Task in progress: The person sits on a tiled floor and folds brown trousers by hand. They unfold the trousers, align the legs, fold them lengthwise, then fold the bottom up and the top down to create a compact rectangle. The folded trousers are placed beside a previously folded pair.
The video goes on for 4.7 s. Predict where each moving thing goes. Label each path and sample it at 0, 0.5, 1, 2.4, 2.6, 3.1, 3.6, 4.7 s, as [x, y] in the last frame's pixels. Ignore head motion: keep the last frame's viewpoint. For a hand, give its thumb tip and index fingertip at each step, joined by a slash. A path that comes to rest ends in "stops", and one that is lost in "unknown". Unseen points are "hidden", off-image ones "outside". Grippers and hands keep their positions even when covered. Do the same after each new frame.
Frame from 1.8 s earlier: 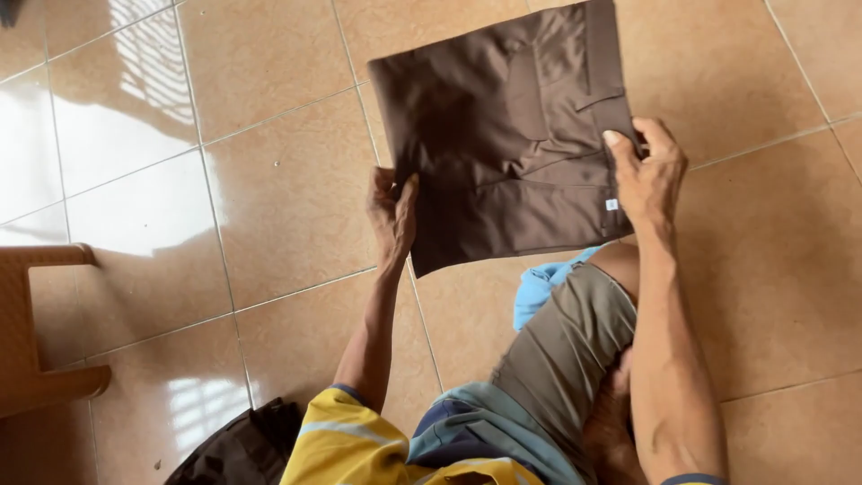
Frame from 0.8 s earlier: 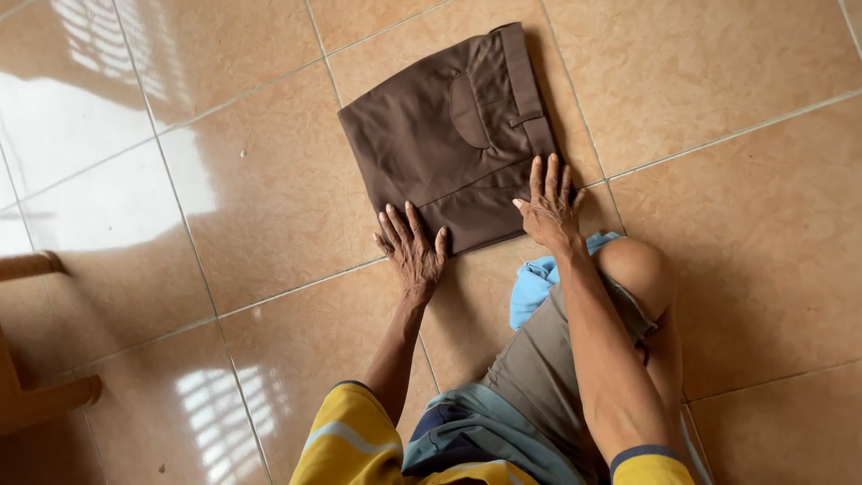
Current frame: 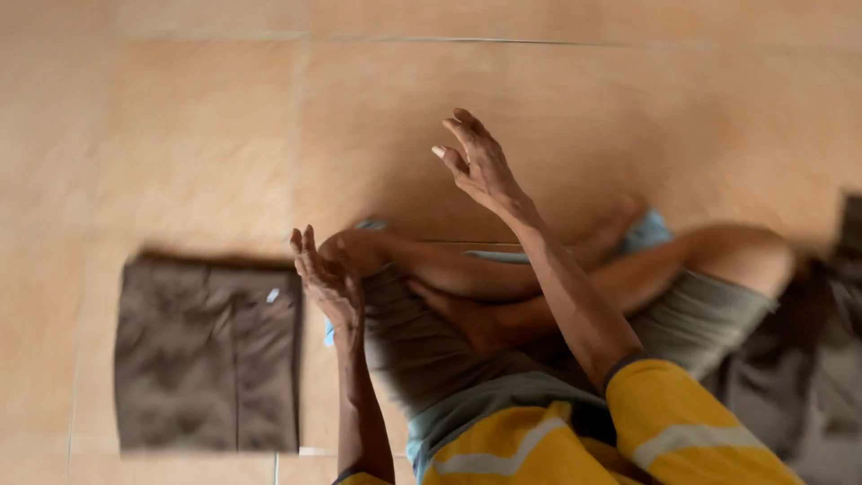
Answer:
brown trousers: hidden outside [841, 312] outside outside outside [660, 159] [603, 130]
left hand: [341, 241]/[308, 227] [676, 211]/[677, 165] [777, 339]/[801, 312] outside outside [719, 31]/[727, 7] [602, 171]/[551, 149] [526, 161]/[504, 153]
right hand: [441, 152]/[444, 123] [787, 241]/[825, 222] [764, 367]/[861, 368] outside outside outside [724, 201]/[765, 223] [590, 188]/[598, 195]

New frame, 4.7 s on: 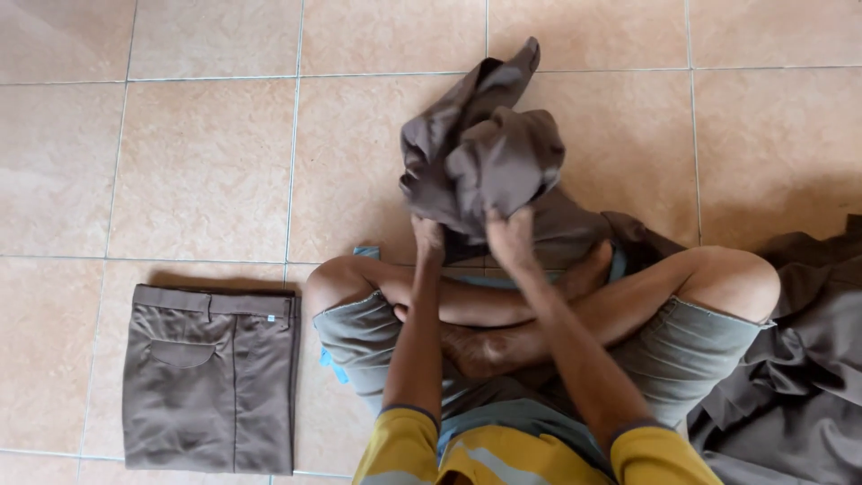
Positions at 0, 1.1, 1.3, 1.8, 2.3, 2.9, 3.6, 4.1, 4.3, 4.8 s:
brown trousers: [488, 162] [497, 192] [504, 193] [527, 182] [522, 186] [533, 186] [534, 185] [525, 184] [504, 187] [473, 196]
left hand: [436, 203]/[415, 201] [490, 241]/[481, 215] [473, 209]/[470, 203] [545, 169]/[522, 137] [511, 208]/[482, 184] [534, 204]/[534, 194] [560, 217]/[545, 157] [549, 219]/[546, 207] [400, 174]/[408, 174] [356, 221]/[370, 227]
right hand: [497, 216]/[507, 219] [557, 167]/[560, 140] [540, 218]/[534, 192] [612, 185]/[591, 183] [557, 208]/[573, 216] [621, 188]/[577, 195] [567, 220]/[568, 196] [555, 223]/[550, 198] [585, 200]/[592, 172] [579, 205]/[609, 154]

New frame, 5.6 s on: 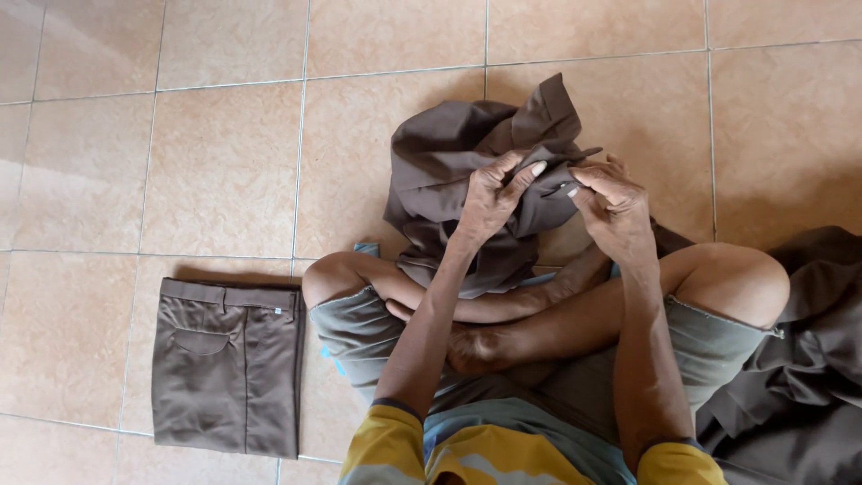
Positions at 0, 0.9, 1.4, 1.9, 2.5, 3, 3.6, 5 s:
brown trousers: [482, 182] [419, 171] [451, 163] [488, 148] [499, 152] [494, 147] [500, 153] [500, 141]
left hand: [542, 164]/[544, 158] [294, 180]/[302, 189] [291, 204]/[302, 214] [291, 209]/[297, 214] [291, 208]/[296, 206] [291, 211]/[299, 216] stops
right hand: [569, 187]/[566, 177] [541, 188]/[532, 175] [528, 251]/[522, 226] [595, 188]/[614, 176] [559, 203]/[559, 179] [585, 207]/[583, 191] [583, 209]/[589, 203] [605, 169]/[595, 169]

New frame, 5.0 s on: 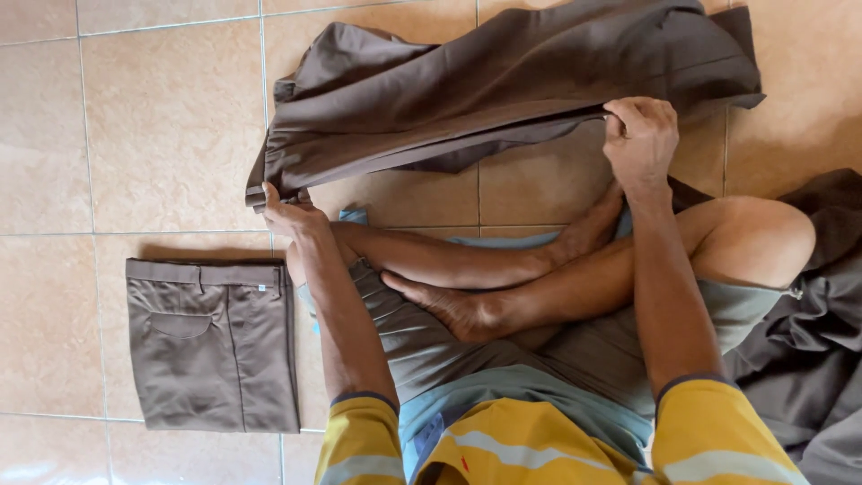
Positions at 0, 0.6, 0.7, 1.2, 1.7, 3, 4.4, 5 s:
brown trousers: [496, 88] [503, 107] [510, 85] [426, 92] [422, 105] [459, 131] stops
left hand: [265, 181]/[271, 188] [560, 131]/[561, 100] [529, 119]/[540, 97] [326, 100]/[324, 70] [340, 149]/[333, 133] [387, 194]/[387, 179] [371, 204]/[372, 178] [357, 206]/[355, 179]
right hand: [610, 117]/[601, 118] [591, 116]/[579, 115] [599, 113]/[595, 109] [606, 109]/[635, 101] [497, 177]/[519, 144] [608, 147]/[603, 138] [540, 203]/[541, 199] [611, 148]/[638, 82]

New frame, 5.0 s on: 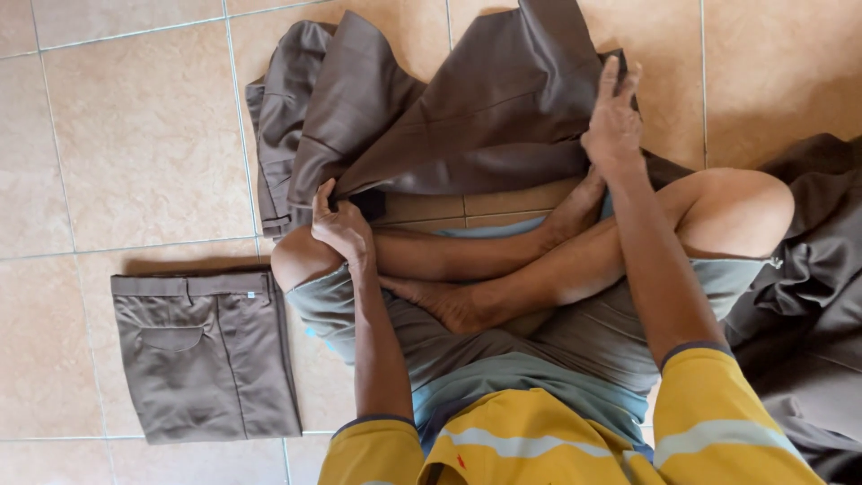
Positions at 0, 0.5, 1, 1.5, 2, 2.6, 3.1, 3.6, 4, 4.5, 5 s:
brown trousers: [431, 124] [433, 119] [430, 119] [439, 118] [440, 119] [429, 121] [436, 121] [439, 114] [441, 111] [400, 49] [412, 97]
left hand: [338, 209]/[334, 182] [343, 206]/[340, 181] [347, 204]/[348, 177] [360, 214]/[366, 188] [357, 215]/[365, 191] [360, 208]/[363, 187] [395, 218]/[385, 187] [393, 193]/[396, 188] [389, 178]/[395, 177] [297, 127]/[293, 111] [356, 182]/[351, 170]
right hand: [589, 131]/[610, 62] [597, 77]/[604, 69] [639, 57]/[644, 33] [644, 94]/[624, 74] [651, 106]/[631, 101] [650, 66]/[664, 28] [684, 55]/[666, 50] [697, 60]/[679, 51] [682, 45]/[670, 34] [638, 55]/[621, 35] [620, 129]/[608, 116]

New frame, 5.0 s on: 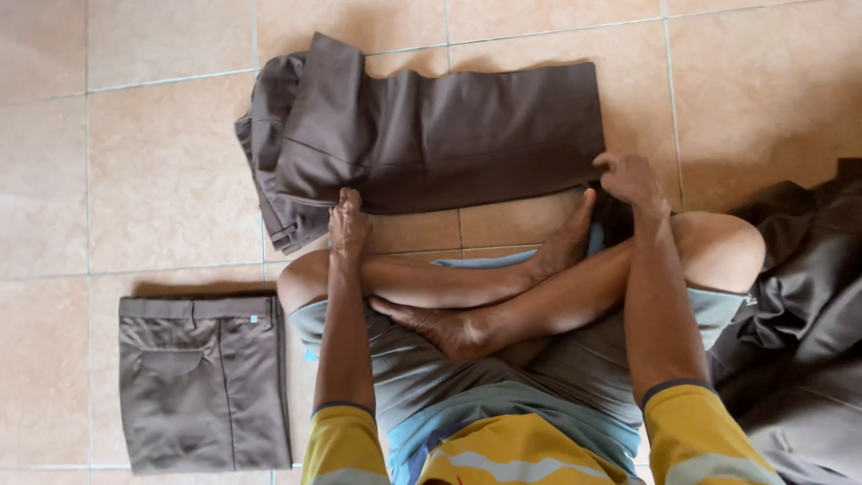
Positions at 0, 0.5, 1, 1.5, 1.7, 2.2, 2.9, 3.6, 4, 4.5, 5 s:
brown trousers: [418, 141] [406, 139] [413, 133] [409, 135] [388, 134] [432, 125] [439, 123] [391, 127] [454, 126] stops
left hand: [363, 216]/[359, 204] [371, 219]/[345, 200] [406, 195]/[393, 160] [408, 197]/[395, 161] [410, 196]/[396, 160] [420, 200]/[404, 158] [414, 200]/[402, 169] [420, 213]/[413, 177] [420, 197]/[404, 176] [419, 204]/[398, 169] [419, 208]/[396, 169]
right hand: [606, 173]/[595, 161] [576, 153]/[591, 147] [548, 152]/[555, 117] [582, 117]/[597, 107] [569, 122]/[571, 121] [635, 116]/[675, 100] [634, 129]/[662, 113] [547, 116]/[583, 102] [643, 123]/[687, 105] [511, 159]/[539, 133] [520, 156]/[530, 139]

